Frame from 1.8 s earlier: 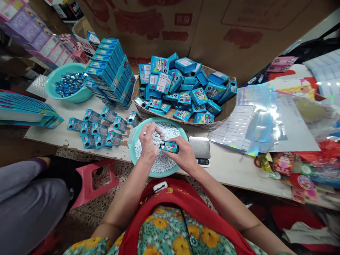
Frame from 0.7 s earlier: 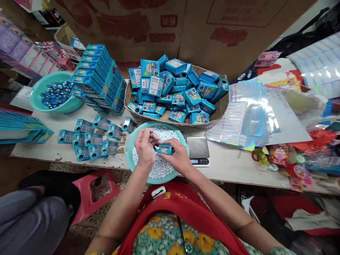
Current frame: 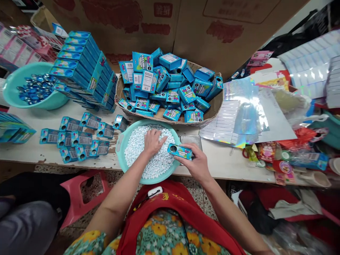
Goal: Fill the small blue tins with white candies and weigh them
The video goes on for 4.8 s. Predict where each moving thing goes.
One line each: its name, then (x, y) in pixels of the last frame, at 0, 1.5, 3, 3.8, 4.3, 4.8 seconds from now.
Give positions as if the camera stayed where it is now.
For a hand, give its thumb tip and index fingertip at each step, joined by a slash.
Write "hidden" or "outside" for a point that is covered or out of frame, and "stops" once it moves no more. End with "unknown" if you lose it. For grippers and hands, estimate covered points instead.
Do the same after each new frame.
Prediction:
small blue candy tin: (180, 151) (159, 149) (164, 147) (198, 144) stops
small blue candy tin: (126, 105) (126, 105) (126, 105) (133, 105) (176, 170) (173, 165)
left hand: (165, 138)/(162, 136) (139, 129)/(144, 138) (142, 131)/(144, 137) (138, 105)/(132, 100) (170, 145)/(170, 136) (161, 141)/(157, 140)
right hand: (177, 157)/(181, 148) (155, 154)/(158, 146) (161, 154)/(164, 144) (213, 149)/(223, 143) (176, 168)/(169, 160) (171, 168)/(173, 160)

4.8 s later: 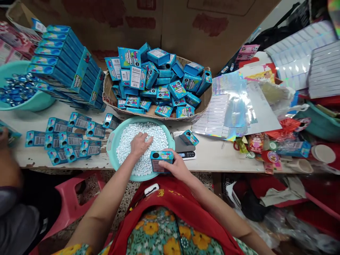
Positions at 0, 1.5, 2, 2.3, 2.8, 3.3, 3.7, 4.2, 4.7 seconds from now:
small blue candy tin: (161, 160) (147, 146) (145, 144) (145, 146) (154, 141) (160, 143) (149, 148) (148, 145) (147, 144)
left hand: (152, 137)/(148, 137) (123, 126)/(129, 134) (124, 127)/(130, 132) (119, 128)/(128, 131) (133, 131)/(133, 131) (141, 133)/(139, 137) (128, 129)/(131, 131) (126, 122)/(131, 131) (126, 124)/(130, 132)
right hand: (160, 163)/(162, 155) (143, 150)/(143, 141) (142, 149)/(142, 141) (141, 150)/(141, 142) (150, 147)/(153, 138) (156, 149)/(158, 141) (145, 153)/(146, 143) (144, 149)/(145, 140) (143, 148)/(144, 140)

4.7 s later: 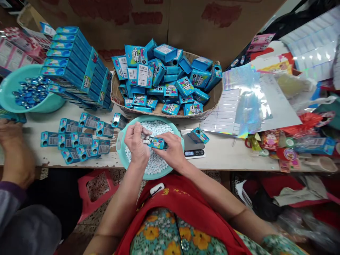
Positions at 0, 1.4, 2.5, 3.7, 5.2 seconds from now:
small blue candy tin: (199, 136) (199, 136) (111, 144) stops
small blue candy tin: (157, 143) (229, 157) (196, 139) (161, 145) (198, 136)
left hand: (138, 123)/(142, 131) (187, 137)/(191, 129) (117, 144)/(109, 142) (140, 126)/(145, 137) (150, 101)/(136, 93)
right hand: (154, 148)/(154, 139) (228, 159)/(233, 153) (219, 146)/(219, 142) (157, 149)/(158, 140) (200, 136)/(207, 129)

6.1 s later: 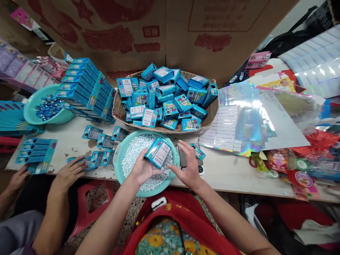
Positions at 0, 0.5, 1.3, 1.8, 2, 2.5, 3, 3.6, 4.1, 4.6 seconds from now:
small blue candy tin: (158, 152) (162, 177) (169, 168) (151, 166) (149, 166) (151, 160) (151, 159) (151, 157) (160, 162) (150, 167)
left hand: (151, 149)/(162, 151) (162, 170)/(163, 169) (150, 147)/(148, 151) (131, 149)/(133, 152) (132, 146)/(134, 150) (130, 139)/(136, 145) (133, 140)/(139, 146) (136, 141)/(141, 144) (157, 148)/(155, 146) (131, 150)/(131, 154)
right hand: (168, 166)/(177, 145) (160, 189)/(159, 160) (164, 173)/(170, 164) (146, 171)/(148, 163) (145, 170)/(147, 162) (146, 164)/(149, 156) (145, 164)/(148, 155) (146, 161)/(150, 154) (156, 167)/(160, 158) (145, 171)/(148, 163)

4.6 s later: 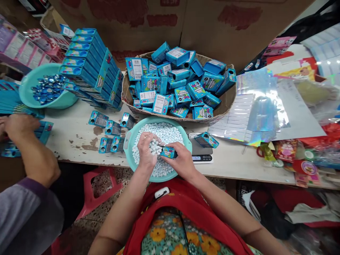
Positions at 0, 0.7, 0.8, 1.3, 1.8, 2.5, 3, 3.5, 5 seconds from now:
small blue candy tin: (208, 140) (208, 140) (208, 140) (208, 140) (208, 140) (208, 140) (208, 140) (208, 140) (92, 134)
small blue candy tin: (168, 152) (166, 150) (167, 149) (165, 147) (174, 159) (237, 176) (240, 171) (241, 170) (206, 143)
left hand: (151, 134)/(150, 139) (153, 129)/(149, 132) (152, 128)/(149, 132) (149, 126)/(150, 134) (162, 138)/(159, 139) (207, 138)/(213, 131) (170, 143)/(168, 142) (194, 136)/(189, 135) (94, 134)/(85, 130)
right hand: (163, 156)/(166, 148) (161, 154)/(165, 146) (161, 153)/(166, 145) (161, 152)/(166, 143) (172, 167)/(176, 154) (238, 181)/(242, 173) (240, 173)/(243, 167) (242, 172)/(245, 167) (232, 152)/(231, 147)

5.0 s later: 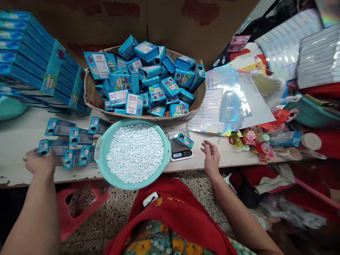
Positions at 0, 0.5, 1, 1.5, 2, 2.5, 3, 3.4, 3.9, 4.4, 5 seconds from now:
small blue candy tin: (184, 141) (184, 141) (185, 138) (159, 152) (160, 147) (179, 141) (186, 136) stops
small blue candy tin: (134, 104) (134, 104) (134, 104) (134, 104) (134, 104) (134, 104) (140, 106) (167, 151) (157, 168) (147, 155) (142, 153)
left hand: (55, 148)/(40, 145) (155, 146)/(152, 140) (126, 136)/(129, 141) (131, 131)/(141, 142) (149, 142)/(144, 135) (133, 118)/(130, 116) (145, 109)/(136, 101) (158, 154)/(157, 146) (142, 141)/(139, 142) (122, 139)/(124, 143) (118, 131)/(123, 141)
right hand: (206, 147)/(206, 142) (205, 150)/(203, 147) (185, 143)/(188, 135) (154, 157)/(155, 146) (160, 153)/(161, 143) (180, 145)/(183, 136) (194, 142)/(206, 131) (168, 159)/(171, 147) (156, 176)/(158, 166) (144, 161)/(143, 152) (139, 158)/(138, 149)

